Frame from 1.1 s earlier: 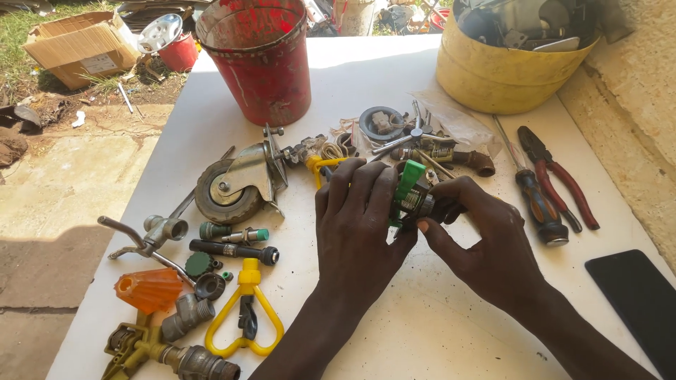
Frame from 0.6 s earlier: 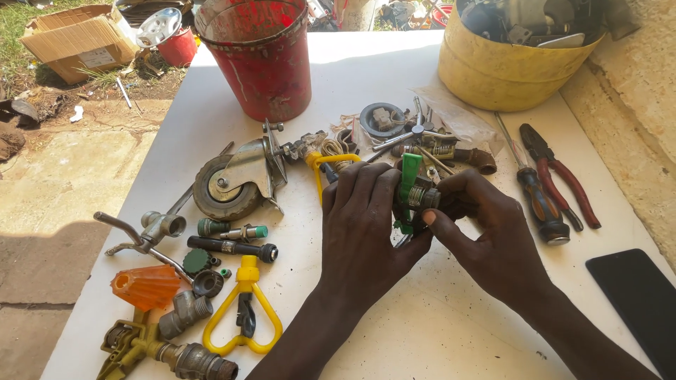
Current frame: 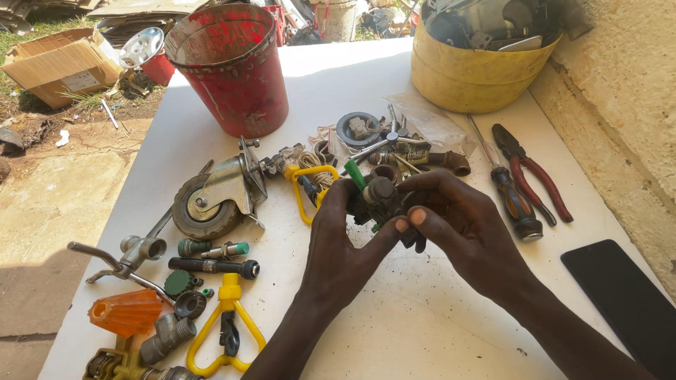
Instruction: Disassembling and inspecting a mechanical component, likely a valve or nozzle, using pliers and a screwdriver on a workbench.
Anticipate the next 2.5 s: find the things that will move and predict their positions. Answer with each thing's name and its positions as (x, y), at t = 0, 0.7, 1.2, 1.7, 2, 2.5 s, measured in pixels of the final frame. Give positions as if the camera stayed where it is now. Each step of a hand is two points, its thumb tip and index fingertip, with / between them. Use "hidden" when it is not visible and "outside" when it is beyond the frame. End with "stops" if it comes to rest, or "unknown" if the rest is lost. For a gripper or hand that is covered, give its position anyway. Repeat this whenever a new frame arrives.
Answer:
green and black impact sprinkler head: (381, 202) (368, 201) (369, 206) stops
left hand: (404, 218)/(382, 187) (339, 190)/(357, 177) (340, 198)/(358, 185) (353, 206)/(363, 196) (346, 203)/(357, 203) (354, 204)/(355, 195)
right hand: (412, 213)/(397, 195) (395, 233)/(395, 203) (399, 235)/(401, 220) (393, 245)/(395, 221) (393, 244)/(391, 213) (388, 241)/(383, 206)

